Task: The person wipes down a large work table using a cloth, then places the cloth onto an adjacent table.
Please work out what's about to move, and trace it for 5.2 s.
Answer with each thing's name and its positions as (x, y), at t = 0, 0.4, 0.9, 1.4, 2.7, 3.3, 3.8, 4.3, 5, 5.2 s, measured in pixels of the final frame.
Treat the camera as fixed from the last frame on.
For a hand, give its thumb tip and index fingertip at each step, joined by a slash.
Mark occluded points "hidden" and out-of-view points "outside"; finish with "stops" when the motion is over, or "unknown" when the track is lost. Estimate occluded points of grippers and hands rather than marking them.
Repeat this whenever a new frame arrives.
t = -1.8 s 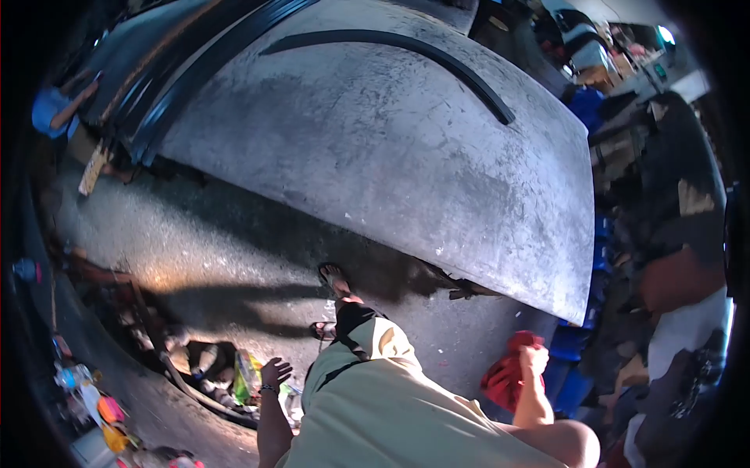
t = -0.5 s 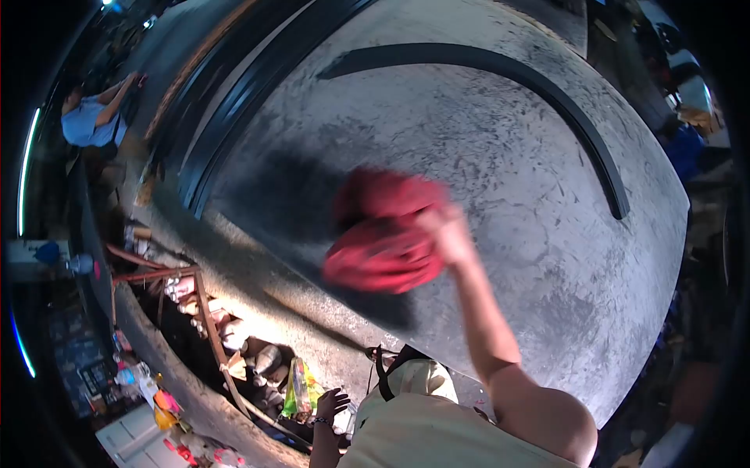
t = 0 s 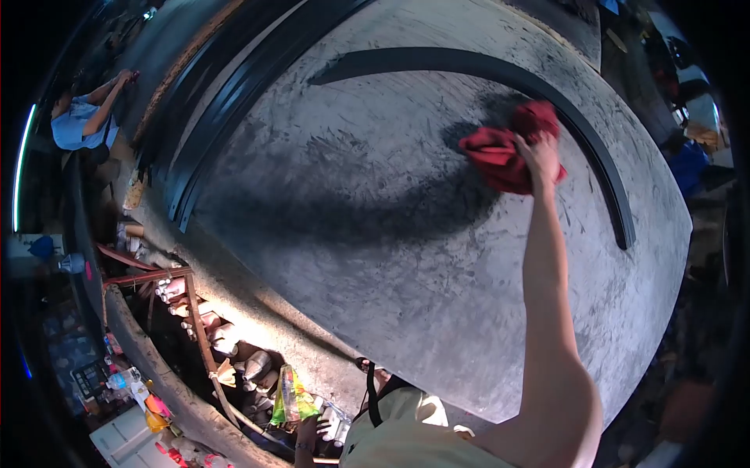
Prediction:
red cloth: (511, 149) (313, 327) (399, 127) (292, 359) (244, 304) outside (248, 389) outside (550, 356) (440, 247)
left hand: (316, 416)/(321, 414) (314, 414)/(319, 412) (331, 439)/(337, 437) (310, 417)/(316, 414) (324, 426)/(330, 422) (289, 418)/(295, 414) (320, 427)/(324, 423) (284, 403)/(289, 399) (271, 397)/(276, 397) (276, 396)/(281, 396)
right hand: (517, 137)/(542, 130) (301, 325)/(278, 323) (408, 103)/(413, 100) (271, 350)/(258, 353) (265, 309)/(249, 301) outside/(554, 463) (253, 393)/(230, 381) outside (532, 321)/(558, 314) (385, 256)/(398, 230)

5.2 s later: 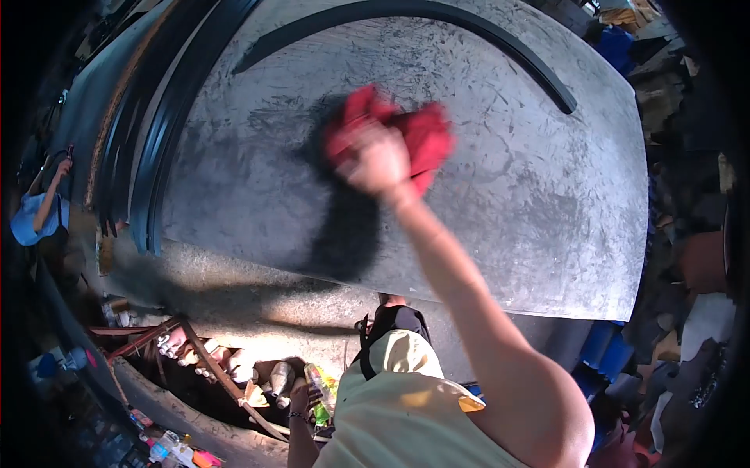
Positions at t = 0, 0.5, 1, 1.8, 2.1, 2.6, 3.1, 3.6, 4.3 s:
red cloth: (393, 138) (290, 205) (386, 78) (324, 103) (341, 72) (234, 300) (328, 66) (193, 230) (534, 339)
left hand: (306, 385)/(311, 384) (317, 375)/(323, 373) (347, 404)/(355, 403) (330, 388)/(337, 385) (337, 399)/(345, 396) (286, 371)/(296, 369) (343, 400)/(349, 397) (311, 391)/(318, 385) (303, 395)/(308, 392)
right hand: (348, 165)/(350, 138) (313, 175)/(306, 169) (390, 66)/(404, 54) (339, 61)/(335, 67) (317, 56)/(331, 32) (202, 300)/(211, 300) (306, 64)/(330, 40) (189, 253)/(174, 247) (568, 314)/(564, 307)

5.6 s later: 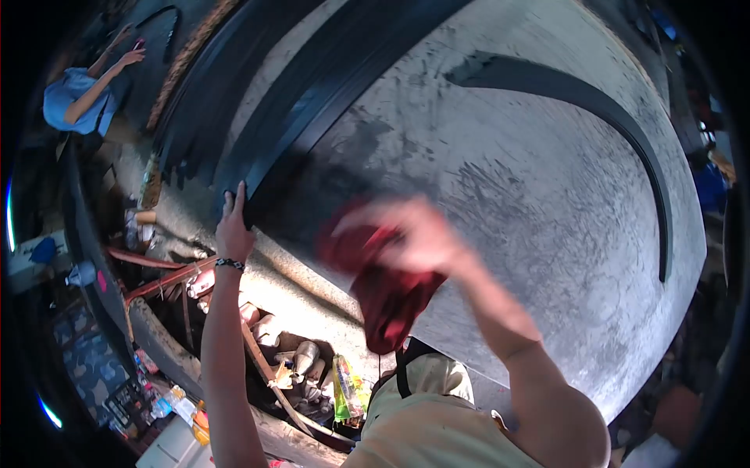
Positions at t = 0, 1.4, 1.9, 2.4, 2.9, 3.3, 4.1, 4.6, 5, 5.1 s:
red cloth: (381, 271) outside outside outside (559, 459) (354, 377) (559, 419) (564, 238) (588, 393) (562, 439)
left hand: (245, 230)/(243, 182) (389, 400)/(390, 383) (348, 425)/(357, 398) (364, 391)/(362, 387) (489, 446)/(502, 415) (372, 386)/(366, 359) (545, 417)/(551, 411) (544, 253)/(545, 240) (560, 408)/(563, 403) (538, 447)/(542, 439)
right hand: (381, 252)/(355, 226) outside outside outside (533, 465)/(556, 466) (489, 439)/(496, 422) (432, 449)/(431, 444) (419, 451)/(416, 448) (432, 464)/(429, 461) outside/(440, 466)

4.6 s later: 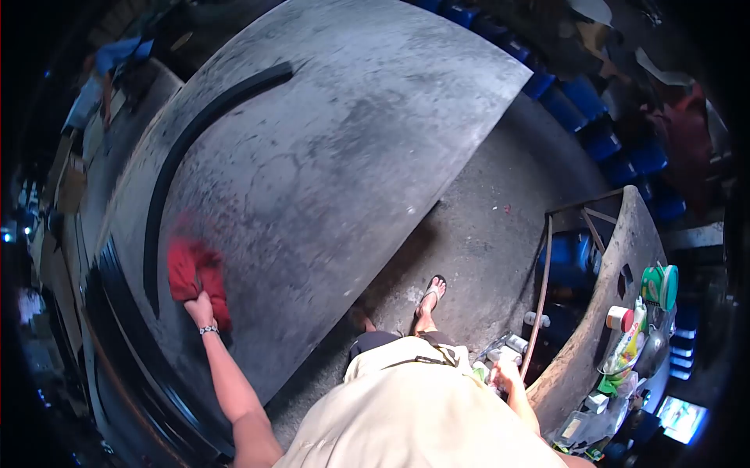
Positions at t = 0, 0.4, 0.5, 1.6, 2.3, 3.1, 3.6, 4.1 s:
red cloth: (196, 275) (379, 164) (498, 159) (270, 142) (503, 88) (262, 130) (533, 91) (509, 84)
left hand: (203, 293)/(200, 289) (407, 202)/(402, 196) (502, 204)/(496, 195) (264, 150)/(255, 145) (504, 111)/(491, 103) (274, 121)/(270, 120) (532, 115)/(532, 113) (486, 86)/(489, 83)
right hand: (496, 360)/(494, 362) (527, 342)/(524, 344) (537, 333)/(534, 331) (531, 273)/(531, 272) (558, 261)/(552, 264) (535, 289)/(531, 294) (542, 249)/(537, 251) (531, 300)/(526, 304)

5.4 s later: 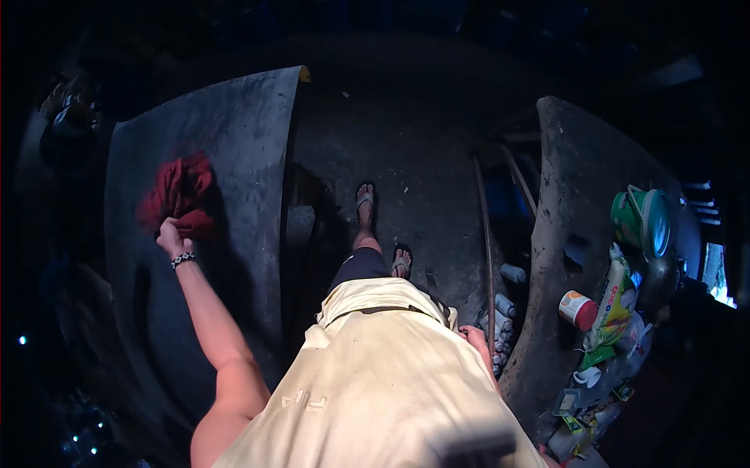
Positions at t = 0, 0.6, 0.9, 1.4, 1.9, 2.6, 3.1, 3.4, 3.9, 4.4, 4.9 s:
red cloth: (179, 197) (213, 103) (392, 41) (474, 100) (501, 137) (478, 152) (501, 136) (505, 157) (509, 140) (614, 118) (598, 148)
left hand: (175, 219)/(177, 217) (241, 95)/(233, 85) (371, 41)/(367, 44) (490, 94)/(494, 93) (353, 227)/(335, 233) (404, 161)/(411, 148) (390, 163)/(422, 159) (328, 221)/(326, 226) (394, 195)/(395, 195) (412, 203)/(402, 212) (390, 198)/(381, 204)
right hand: (464, 327)/(461, 327) (449, 211)/(446, 215) (462, 124)/(454, 124) (491, 112)/(480, 113) (514, 125)/(508, 132) (489, 137)/(486, 145) (512, 130)/(514, 134) (527, 144)/(526, 149) (529, 127)/(525, 134) (645, 121)/(638, 118) (594, 181)/(594, 193)

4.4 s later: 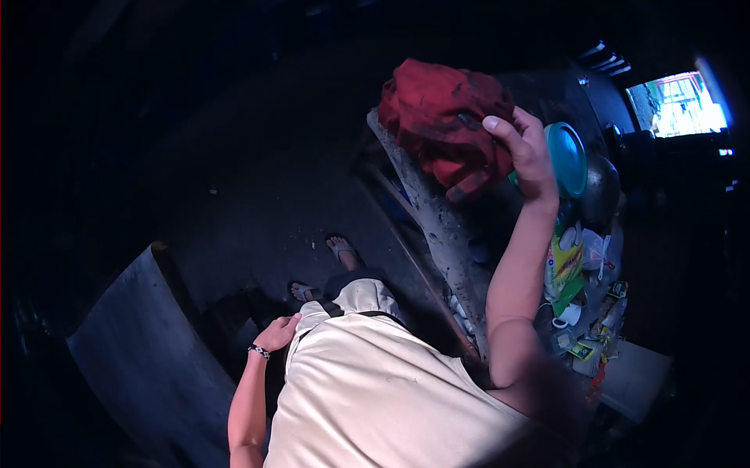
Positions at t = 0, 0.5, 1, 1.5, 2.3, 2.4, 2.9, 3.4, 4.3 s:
red cloth: (445, 126) (452, 147) (442, 159) (336, 40) outside outside (333, 150) (325, 153) (308, 160)
left hand: (300, 316)/(301, 319) (287, 306)/(285, 310) (287, 342)/(294, 340) (278, 357)/(284, 355) (279, 339)/(286, 334) (283, 329)/(292, 326) (245, 326)/(254, 323) (259, 328)/(266, 324) (292, 329)/(301, 328)
right hand: (491, 118)/(481, 109) (460, 195)/(468, 202) (451, 129)/(467, 127) outside outside outside (334, 130)/(340, 126) outside (299, 114)/(301, 111)

